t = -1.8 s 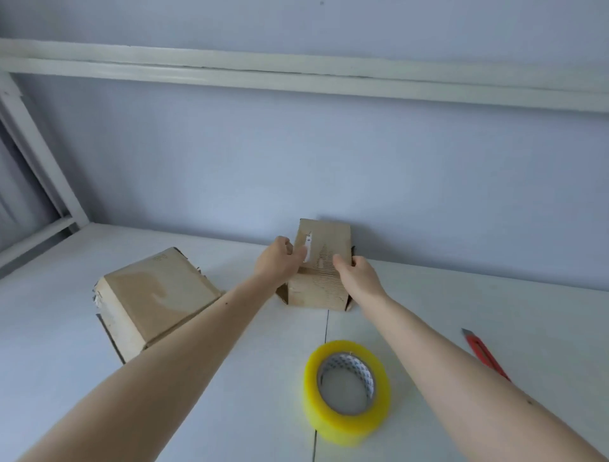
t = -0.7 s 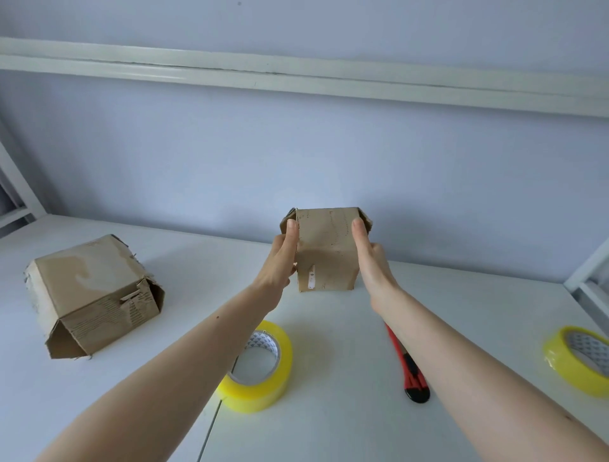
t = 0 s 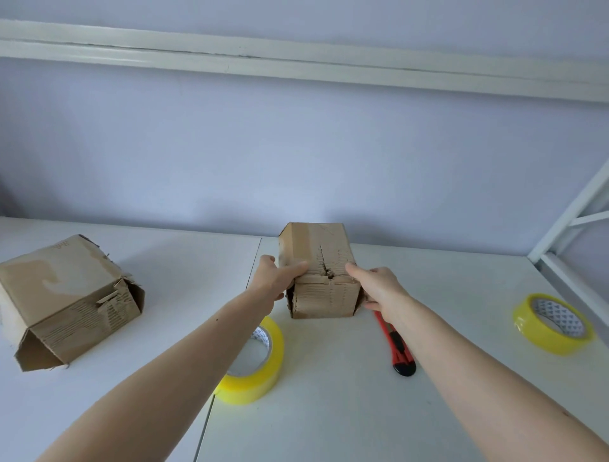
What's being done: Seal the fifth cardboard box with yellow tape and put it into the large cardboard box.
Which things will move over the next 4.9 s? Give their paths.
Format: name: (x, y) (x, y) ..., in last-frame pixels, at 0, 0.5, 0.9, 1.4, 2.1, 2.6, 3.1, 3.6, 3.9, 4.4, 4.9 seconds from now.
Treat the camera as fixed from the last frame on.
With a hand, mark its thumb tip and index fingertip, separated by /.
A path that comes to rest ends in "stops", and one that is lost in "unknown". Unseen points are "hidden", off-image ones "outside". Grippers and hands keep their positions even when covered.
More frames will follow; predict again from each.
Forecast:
yellow tape roll: (251, 360) (251, 360) (248, 354) (253, 332) (269, 318) (300, 307) (328, 322) (331, 356) (342, 376) (337, 361) (341, 355)
left hand: (307, 266)/(275, 260) (250, 249)/(242, 266) (207, 260)/(214, 273) (241, 258)/(253, 295) (269, 252)/(284, 293) (279, 265)/(312, 297) (324, 272)/(345, 301) (356, 331)/(327, 308) (361, 334)/(344, 319) (344, 303)/(337, 315) (341, 293)/(335, 310)
right hand: (345, 264)/(357, 275) (267, 294)/(276, 288) (247, 319)/(257, 313) (252, 300)/(267, 291) (306, 261)/(297, 278) (316, 220)/(323, 234) (343, 239)/(350, 250) (353, 206)/(356, 216) (345, 195)/(347, 207) (326, 201)/(334, 211) (320, 217)/(329, 225)

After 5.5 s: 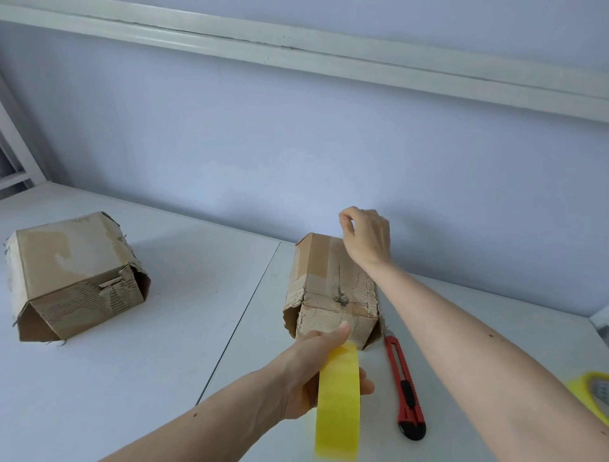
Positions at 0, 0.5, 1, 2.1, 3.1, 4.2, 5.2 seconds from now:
yellow tape roll: (338, 400) (339, 401) (342, 416) (346, 398) (336, 418) (320, 417) (326, 411)
red utility knife: (404, 385) (404, 385) (404, 385) (404, 385) (406, 361) (358, 328) (430, 365)
left hand: (352, 326)/(345, 344) (352, 328)/(347, 346) (353, 358)/(356, 375) (358, 360)/(352, 343) (365, 390)/(347, 349) (345, 383)/(352, 373) (353, 399)/(360, 352)
right hand: (349, 217)/(344, 222) (321, 243)/(330, 233) (337, 262)/(338, 246) (366, 260)/(347, 271) (388, 348)/(381, 341) (323, 335)/(347, 315) (412, 349)/(422, 361)

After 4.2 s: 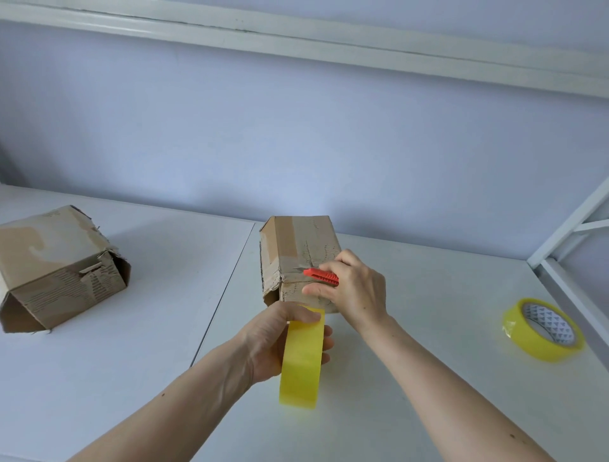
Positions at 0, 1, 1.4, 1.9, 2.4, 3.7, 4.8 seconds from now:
yellow tape roll: (303, 356) (306, 348) (317, 342) (331, 335) (357, 339) (361, 326) (350, 350)
red utility knife: (328, 277) (393, 305) (406, 315) stops
left hand: (321, 325)/(327, 319) (326, 330)/(332, 299) (339, 327)/(342, 295) (352, 295)/(340, 284) (375, 304)/(352, 291) (364, 278)/(365, 292) (359, 291)/(354, 306)
right hand: (300, 292)/(320, 275) (379, 298)/(390, 308) (319, 274)/(344, 311) (345, 233)/(361, 252) (335, 194)/(347, 205) (315, 193)/(328, 202) (303, 237)/(316, 215)

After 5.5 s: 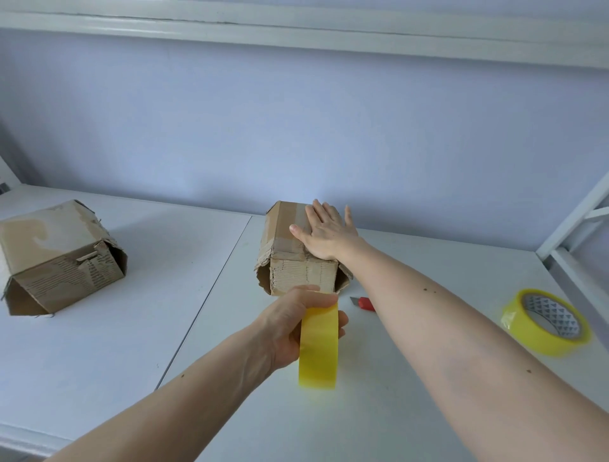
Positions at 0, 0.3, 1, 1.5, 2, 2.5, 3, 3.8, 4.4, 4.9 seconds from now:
yellow tape roll: (319, 343) (318, 350) (318, 348) (319, 349) (318, 352) (308, 351) (283, 338) (291, 337) (287, 329) (287, 323)
red utility knife: (364, 304) (364, 304) (377, 301) (349, 287) (376, 316) (387, 305) stops
left hand: (340, 307)/(325, 293) (340, 314)/(327, 302) (343, 308)/(328, 294) (343, 310)/(334, 304) (341, 321)/(328, 301) (330, 316)/(325, 304) (308, 320)/(306, 290) (321, 322)/(319, 291) (318, 293)/(311, 277) (307, 276)/(307, 286)
right hand: (293, 225)/(311, 204) (294, 224)/(312, 204) (374, 299)/(375, 298) (349, 273)/(361, 281) (361, 303)/(375, 299) (303, 270)/(306, 240) (307, 263)/(310, 231) (305, 259)/(307, 276) (321, 180)/(322, 199) (318, 179)/(321, 194)

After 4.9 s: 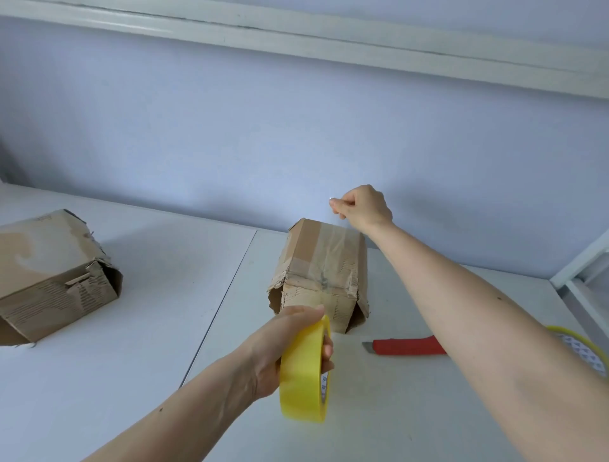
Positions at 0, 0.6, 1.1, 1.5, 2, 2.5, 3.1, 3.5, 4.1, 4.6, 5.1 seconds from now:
small cardboard box with white label strip: (320, 274) (320, 274) (320, 274) (316, 270) (305, 267) (303, 268) (309, 269) (312, 263) (319, 263) (318, 260) (323, 261)
yellow tape roll: (305, 368) (316, 357) (316, 356) (314, 358) (308, 350) (298, 356) (297, 350) (300, 358) (301, 350) (310, 336) (296, 347)
left hand: (329, 314)/(326, 323) (335, 303)/(335, 325) (335, 303)/(333, 324) (326, 313)/(334, 323) (321, 304)/(329, 313) (319, 313)/(324, 317) (328, 321)/(329, 315) (328, 331)/(324, 322) (325, 307)/(318, 299) (336, 303)/(337, 299) (320, 317)/(311, 294)
right hand: (334, 198)/(336, 214) (335, 212)/(356, 211) (300, 225)/(325, 207) (342, 288)/(337, 267) (335, 260)/(332, 256) (319, 241)/(323, 249) (298, 243)/(306, 243) (301, 223)/(338, 249) (307, 212)/(336, 224) (304, 260)/(323, 211) (301, 246)/(327, 223)

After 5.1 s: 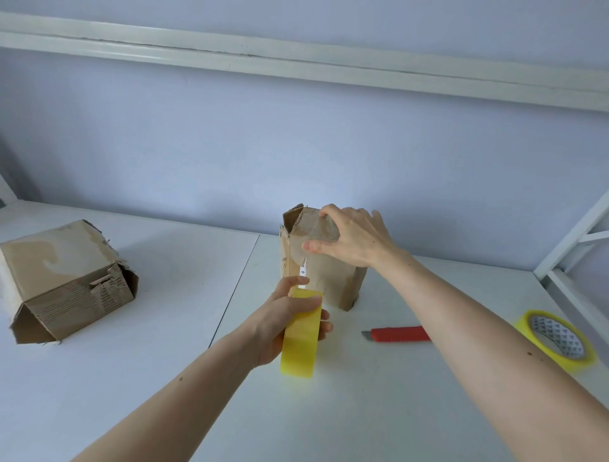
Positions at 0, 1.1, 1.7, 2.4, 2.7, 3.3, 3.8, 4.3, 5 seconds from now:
small cardboard box with white label strip: (323, 257) (330, 228) (325, 232) (301, 256) (303, 259) (306, 265) (306, 261) (305, 245) (314, 242)
yellow tape roll: (301, 332) (289, 342) (298, 342) (283, 345) (288, 340) (289, 316) (289, 335) (302, 324) (302, 302)
left hand: (321, 304)/(313, 286) (319, 299)/(313, 299) (333, 315)/(322, 298) (304, 285)/(314, 307) (306, 311)/(322, 311) (303, 287)/(308, 291) (306, 281)/(313, 304) (315, 283)/(326, 307) (323, 258)/(321, 277)
right hand: (303, 243)/(324, 223) (313, 167)/(324, 174) (312, 169)/(319, 190) (307, 294)/(308, 250) (316, 265)/(324, 246) (324, 246)/(325, 242) (322, 230)/(330, 232) (322, 212)/(331, 223) (324, 200)/(333, 217)

